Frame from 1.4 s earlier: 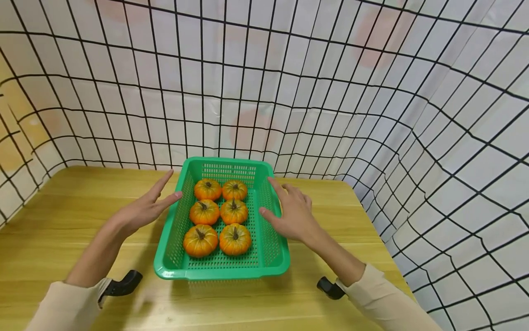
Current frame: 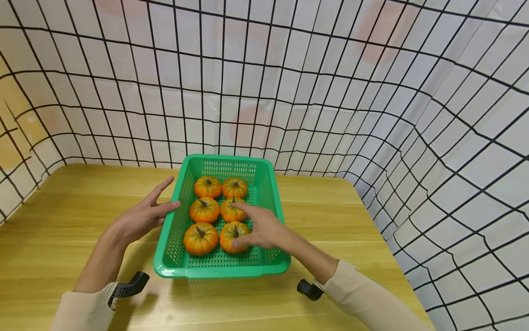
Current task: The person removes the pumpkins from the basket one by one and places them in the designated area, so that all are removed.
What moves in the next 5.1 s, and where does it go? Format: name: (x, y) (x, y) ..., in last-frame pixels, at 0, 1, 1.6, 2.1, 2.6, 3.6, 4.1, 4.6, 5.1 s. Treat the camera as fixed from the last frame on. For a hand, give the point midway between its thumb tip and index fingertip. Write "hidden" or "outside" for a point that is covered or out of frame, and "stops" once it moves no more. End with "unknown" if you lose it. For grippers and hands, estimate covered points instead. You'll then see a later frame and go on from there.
small orange pumpkin: (235, 237) (235, 237) (234, 236) (234, 237) (234, 236) (233, 229) (233, 225) (237, 219) (241, 209)
right hand: (235, 223) (232, 231) (232, 234) (233, 235) (233, 234) (232, 226) (232, 222) (236, 216) (243, 207)

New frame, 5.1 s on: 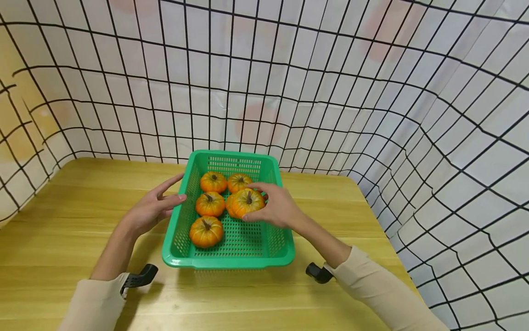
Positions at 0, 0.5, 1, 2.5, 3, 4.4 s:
small orange pumpkin: (247, 204) (253, 201) (265, 193) (304, 190) (305, 190) (303, 193)
right hand: (249, 202) (253, 199) (265, 191) (306, 187) stops

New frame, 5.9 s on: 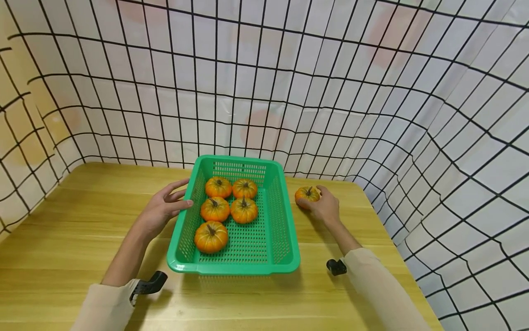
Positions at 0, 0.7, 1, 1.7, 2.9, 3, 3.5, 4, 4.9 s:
right hand: (313, 192) (303, 179) (293, 178) (258, 193) (225, 215) (223, 216) (214, 224) (211, 230) (213, 234)

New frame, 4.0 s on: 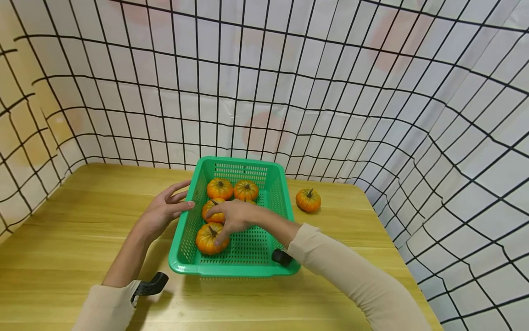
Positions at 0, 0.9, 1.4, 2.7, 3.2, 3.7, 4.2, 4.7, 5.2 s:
small orange pumpkin: (212, 239) (212, 238) (213, 239) (229, 199) (251, 187) (273, 181) (296, 180) (317, 179) (334, 183)
right hand: (213, 231) (214, 235) (214, 236) (229, 197) (251, 185) (273, 178) (297, 177) (318, 175) (336, 178)

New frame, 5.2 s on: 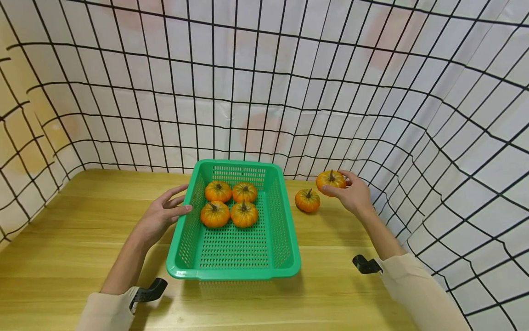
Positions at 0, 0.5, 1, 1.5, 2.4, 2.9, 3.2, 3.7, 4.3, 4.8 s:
small orange pumpkin: (331, 183) (338, 189) (337, 196) (335, 202) stops
right hand: (334, 178) (342, 184) (342, 192) (340, 197) (341, 200) (341, 200) (341, 200) (340, 200) (341, 199) (346, 191)

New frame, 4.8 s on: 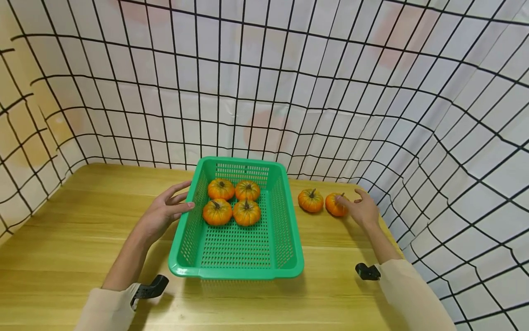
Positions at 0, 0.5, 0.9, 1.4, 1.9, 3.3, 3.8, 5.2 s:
right hand: (350, 192) (345, 185) (334, 180) (315, 176) (299, 175) (261, 171) (251, 180) (245, 194)

